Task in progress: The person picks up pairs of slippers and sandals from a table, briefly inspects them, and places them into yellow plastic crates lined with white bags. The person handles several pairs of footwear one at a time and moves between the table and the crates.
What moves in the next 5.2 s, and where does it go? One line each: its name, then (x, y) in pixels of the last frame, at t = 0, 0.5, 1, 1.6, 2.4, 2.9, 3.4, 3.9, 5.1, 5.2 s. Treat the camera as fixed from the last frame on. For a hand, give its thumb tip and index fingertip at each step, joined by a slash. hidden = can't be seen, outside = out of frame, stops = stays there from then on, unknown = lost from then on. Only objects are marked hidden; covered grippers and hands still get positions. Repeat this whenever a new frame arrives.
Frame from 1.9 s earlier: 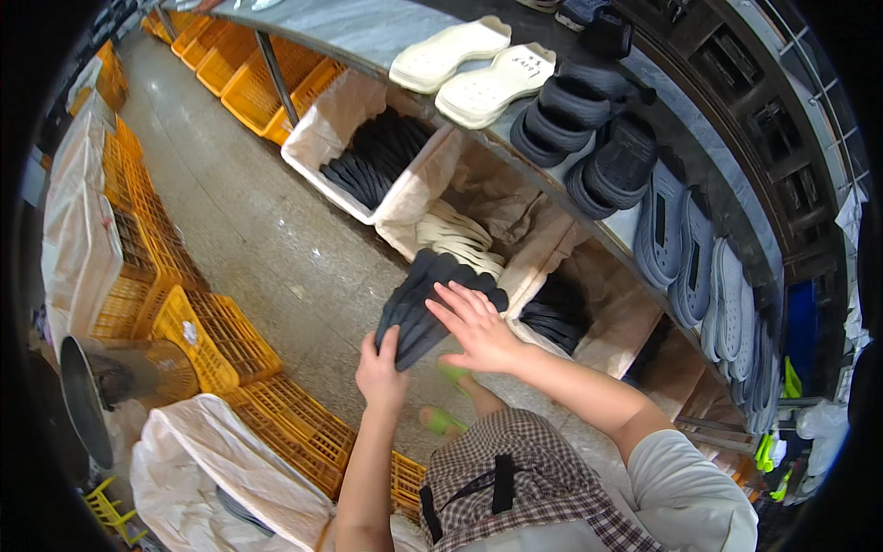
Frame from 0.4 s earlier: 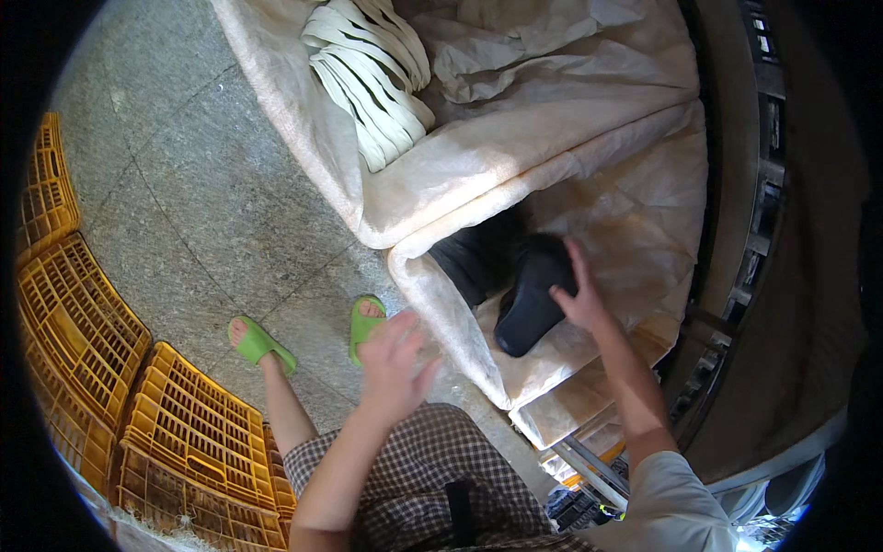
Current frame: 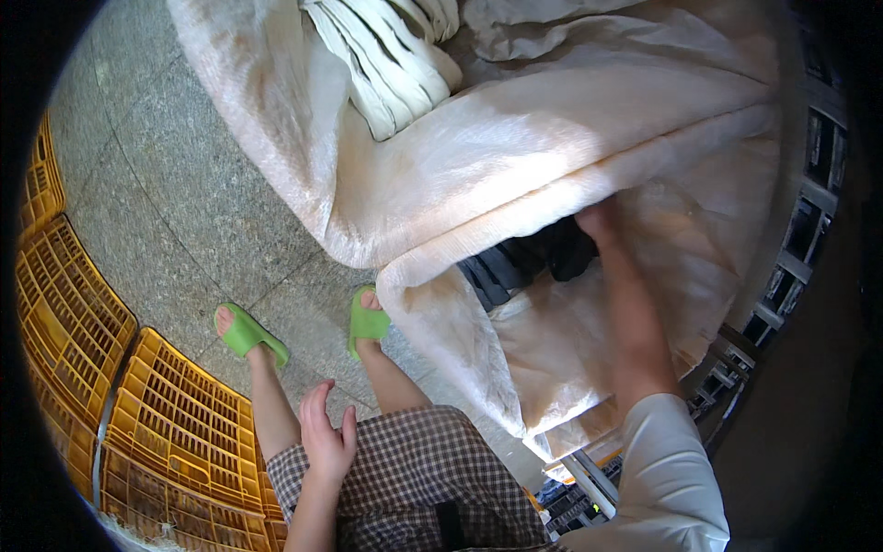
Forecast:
stack of black soles: (566, 248) (556, 256) (584, 251) (584, 251) hidden hidden hidden hidden hidden hidden
left hand: (348, 411)/(325, 385) (342, 413)/(316, 384) (197, 502)/(141, 466) unknown
right hand: (576, 200)/(595, 168) (552, 226)/(578, 183) (444, 471)/(443, 431) unknown

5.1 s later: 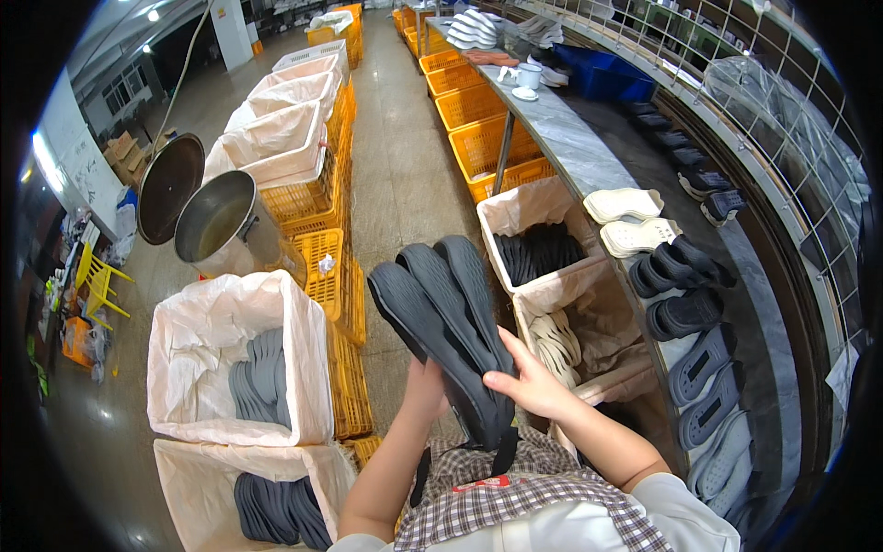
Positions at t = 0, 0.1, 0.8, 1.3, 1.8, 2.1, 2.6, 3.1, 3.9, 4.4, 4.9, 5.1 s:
stack of black soles: (444, 331) (449, 329) (490, 346) (484, 353) (500, 353) (514, 360) (478, 351) (506, 336) (521, 330) (469, 408) (394, 458) (367, 374)
stack of black soles: (686, 265) (686, 265) (686, 265) (686, 265) (686, 265) (686, 265) (683, 270) (668, 273) (656, 271) (449, 386) (398, 423) (366, 345)
left hand: (438, 345)/(440, 326) (444, 352)/(440, 329) (461, 362)/(458, 331) (455, 361)/(465, 343) (466, 362)/(487, 351) (475, 363)/(500, 356) (442, 356)/(462, 347) (469, 350)/(491, 344) (502, 351)/(486, 328) (440, 405)/(429, 369) (370, 430)/(369, 402) (270, 427)/(265, 413)
right hand: (485, 378)/(489, 331) (483, 388)/(489, 330) (491, 411)/(496, 346) (536, 366)/(510, 352) (530, 405)/(523, 350) (534, 398)/(529, 353) (730, 275)/(730, 284) (715, 263)/(715, 261) (709, 233)/(703, 223) (504, 340)/(499, 316) (427, 396)/(398, 376) (383, 315)/(363, 293)

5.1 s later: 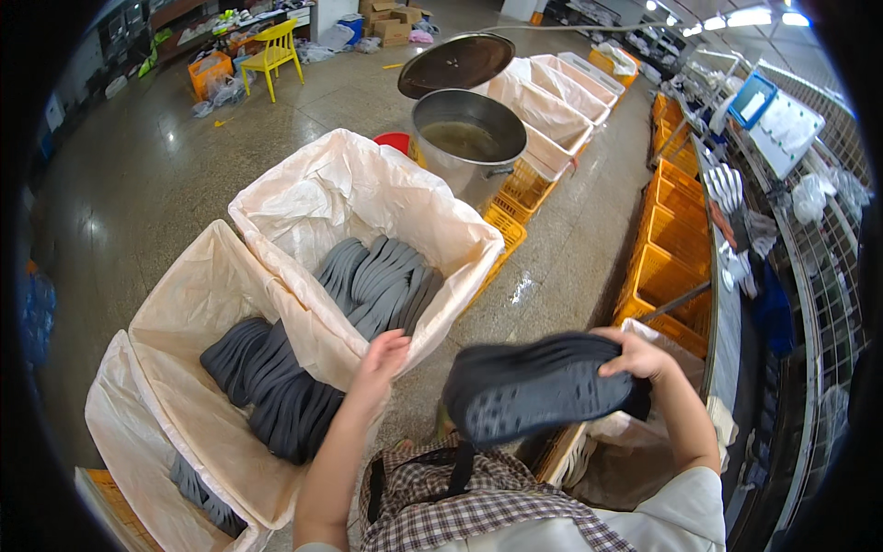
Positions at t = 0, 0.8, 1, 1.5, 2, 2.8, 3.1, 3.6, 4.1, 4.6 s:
stack of black soles: (541, 396) (479, 147) (470, 151) (463, 154) (463, 158) (507, 110) (520, 118) (579, 280) (560, 535) outside
stack of black soles: (531, 363) (476, 141) (466, 149) (457, 153) (456, 157) (502, 101) (517, 110) (582, 283) (564, 536) outside
left hand: (404, 355)/(405, 337) (401, 319)/(395, 310) (404, 314)/(397, 306) (402, 316)/(395, 310) (401, 326)/(396, 321) (403, 331)/(400, 323) (375, 376)/(375, 369) (388, 426)/(389, 422) (452, 465)/(451, 464) (431, 525)/(430, 527)
right hand: (599, 371)/(587, 336) (501, 144)/(504, 123) (488, 145)/(481, 127) (476, 154)/(466, 135) (470, 155)/(460, 141) (533, 113)/(523, 94) (548, 128)/(547, 106) (582, 321)/(575, 321) outside outside

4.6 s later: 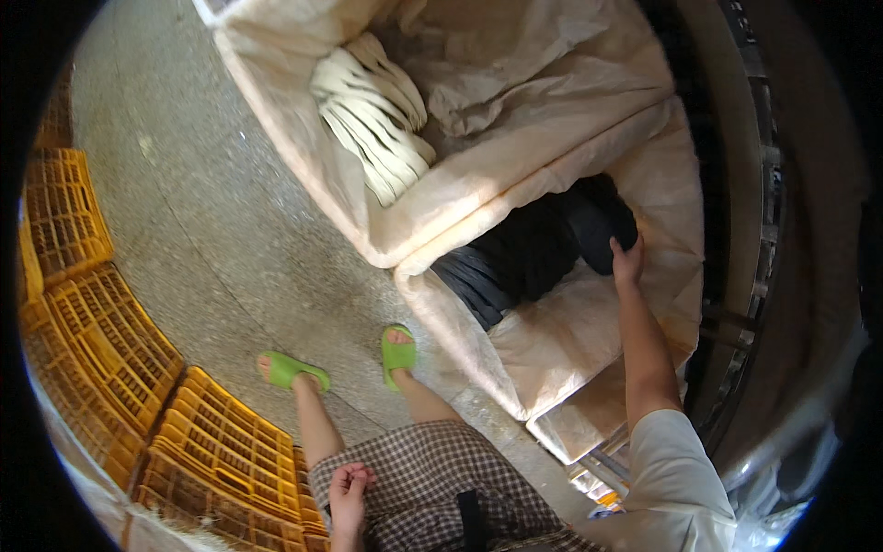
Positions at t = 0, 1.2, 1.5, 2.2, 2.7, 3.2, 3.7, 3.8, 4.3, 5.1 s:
stack of black soles: (600, 224) (557, 237) (556, 240) (556, 240) hidden hidden hidden hidden hidden hidden
stack of black soles: (593, 221) (548, 245) (542, 251) (542, 251) hidden hidden hidden hidden hidden hidden
left hand: (358, 469)/(361, 467) (362, 443)/(365, 439) (286, 471)/(296, 474) unknown
right hand: (611, 237)/(634, 230) (566, 227)/(584, 214) (464, 340)/(464, 317) unknown

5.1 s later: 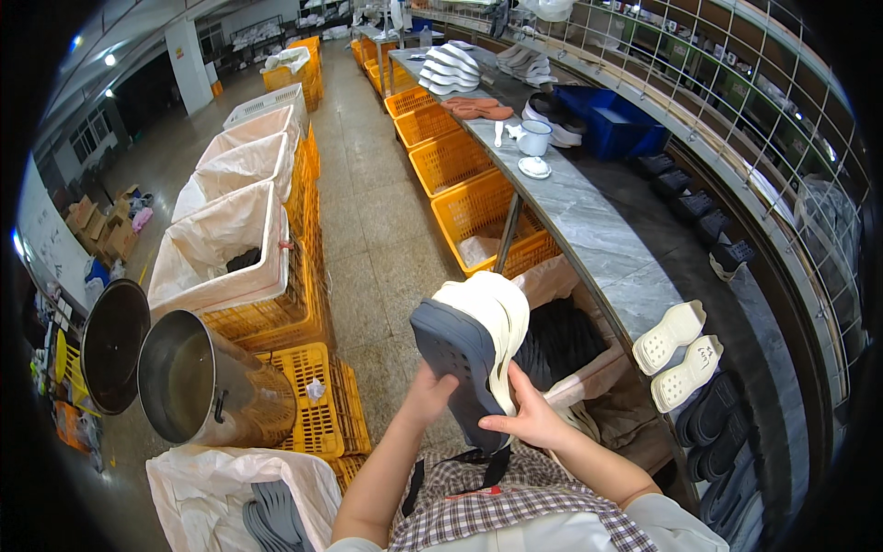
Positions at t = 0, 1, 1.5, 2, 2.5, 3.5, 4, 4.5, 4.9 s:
stack of cream and navy soles: (473, 352) (483, 376) (475, 362) (470, 363) (480, 378) (501, 372) (498, 378) (636, 379) (703, 367)
left hand: (455, 374)/(455, 342) (459, 347)/(488, 343) (457, 385)/(444, 342) (421, 379)/(459, 375) (446, 371)/(451, 356) (443, 366)/(475, 353) (473, 372)/(486, 367) (530, 391)/(522, 356) (514, 389)/(507, 370)
right hand: (481, 423)/(497, 358) (508, 375)/(512, 350) (513, 397)/(500, 374) (540, 385)/(509, 361) (507, 408)/(488, 382) (561, 402)/(532, 375) (542, 415)/(525, 383) (649, 396)/(634, 374) (717, 368)/(703, 364)

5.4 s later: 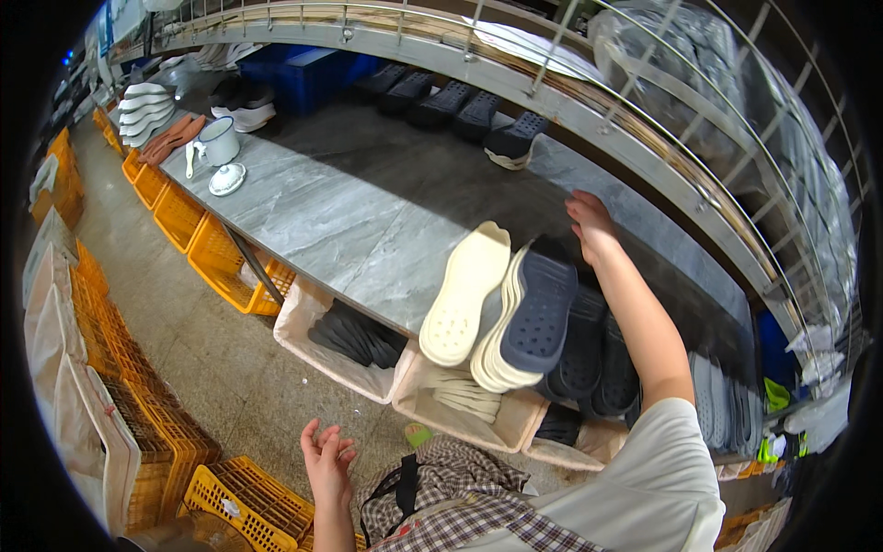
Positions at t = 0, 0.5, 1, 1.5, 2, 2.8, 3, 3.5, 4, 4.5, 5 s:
stack of cream and navy soles: (515, 141) (510, 149) (525, 141) (243, 446) (219, 536) (258, 530) (251, 536) (248, 539) (249, 526) (251, 528) (259, 511)
left hand: (331, 434)/(316, 422) (335, 440)/(319, 436) (331, 423)/(320, 416) (225, 439)/(239, 412) (208, 532)/(218, 487) (227, 514)/(250, 475) (220, 525)/(245, 482) (229, 531)/(244, 487) (262, 514)/(254, 490) (277, 517)/(267, 500) (296, 514)/(266, 492)
right hand: (566, 201)/(571, 191) (509, 149)/(519, 162) (559, 150)/(549, 153) (348, 477)/(319, 415) outside/(245, 507) (271, 547)/(246, 492) (273, 551)/(242, 495) outside/(252, 508) outside/(264, 508) outside/(271, 508) (332, 534)/(285, 497)

